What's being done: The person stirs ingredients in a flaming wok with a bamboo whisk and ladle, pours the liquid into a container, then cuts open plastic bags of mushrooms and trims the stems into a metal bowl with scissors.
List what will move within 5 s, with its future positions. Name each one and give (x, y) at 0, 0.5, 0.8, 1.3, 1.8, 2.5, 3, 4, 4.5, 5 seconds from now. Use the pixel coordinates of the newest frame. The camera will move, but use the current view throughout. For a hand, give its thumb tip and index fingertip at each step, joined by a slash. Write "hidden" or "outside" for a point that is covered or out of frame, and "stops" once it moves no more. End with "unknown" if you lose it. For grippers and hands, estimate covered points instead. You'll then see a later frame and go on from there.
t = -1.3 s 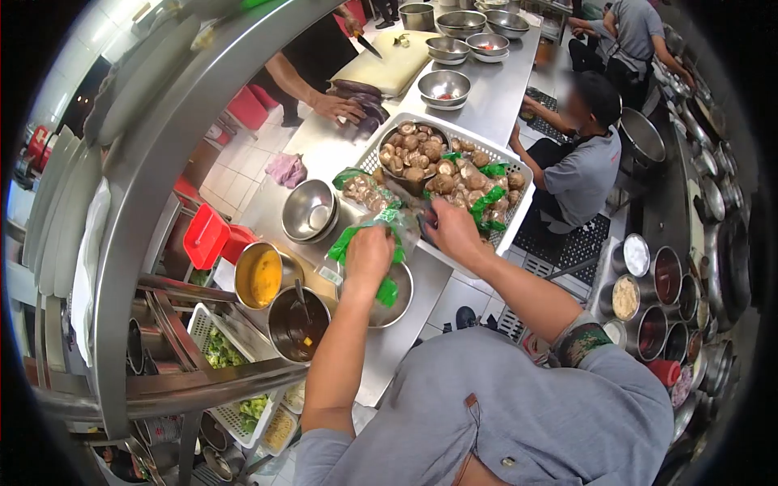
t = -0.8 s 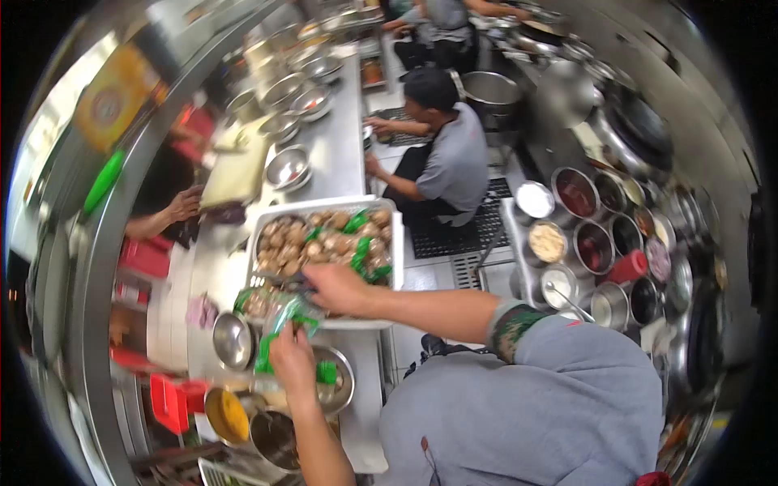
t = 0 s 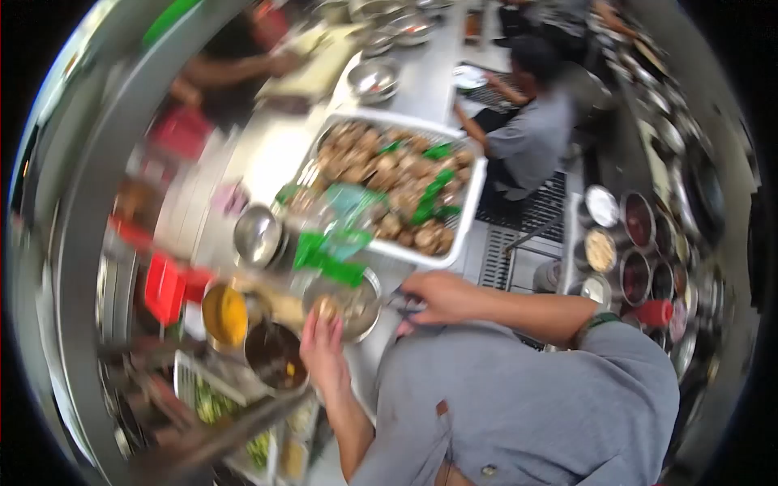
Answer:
dark-handled kitchen scissors: (399, 303) (376, 305) (373, 308) (381, 314) (350, 297) (374, 320) (426, 296) (434, 183) (424, 182) (400, 183)
clear and green plastic bag: (339, 228) (339, 228) (339, 228) (339, 228) (339, 228) (339, 228) (339, 228) (336, 208) (342, 216) (354, 226)
brown shiitake mushroom: (327, 309) (329, 309) (330, 314) (337, 310) (340, 318) (321, 321) (352, 283) hidden hidden hidden
left hand: (320, 319)/(315, 309) (329, 322)/(322, 310) (338, 322)/(321, 307) (342, 320)/(329, 307) (341, 329)/(333, 319) (316, 331)/(312, 318) (349, 293)/(346, 279) (345, 209)/(338, 219) (359, 218)/(355, 206) (387, 218)/(372, 205)
right hand: (403, 332)/(416, 301) (392, 330)/(405, 303) (387, 333)/(402, 307) (383, 333)/(402, 320) (352, 321)/(369, 302) (383, 350)/(397, 326) (425, 318)/(443, 306) (428, 212)/(441, 206) (416, 204)/(423, 201) (390, 199)/(396, 206)

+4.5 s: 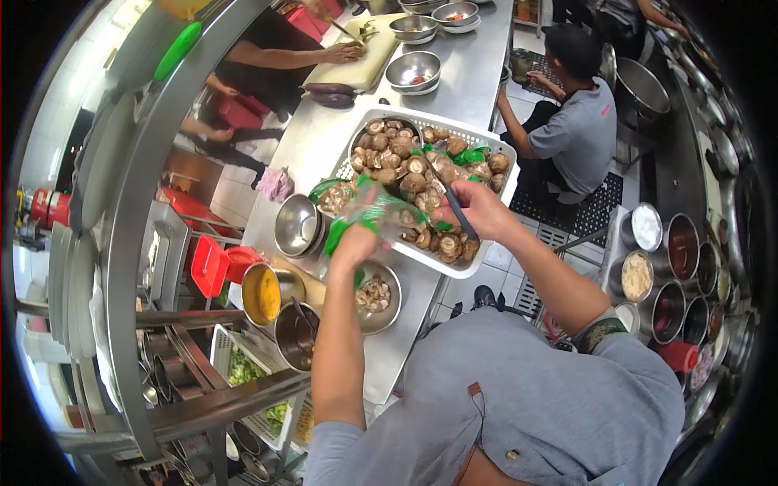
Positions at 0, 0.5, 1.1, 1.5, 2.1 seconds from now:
dark-handled kitchen scissors: (446, 192) (419, 193) (405, 169) (407, 249) (385, 308)
clear and green plastic bag: (371, 216) (379, 229) (379, 231) (391, 217) (387, 226)
small brown shiitake mushroom: hidden hidden (363, 259) (340, 314) (353, 309)
left hand: (383, 222)/(382, 208) (403, 229)/(393, 212) (380, 249)/(382, 244) (330, 304)/(340, 299) (344, 317)/(347, 303)
right hand: (435, 215)/(445, 210) (407, 210)/(415, 216) (407, 196)/(415, 190) (396, 269)/(419, 248) (396, 332)/(410, 306)

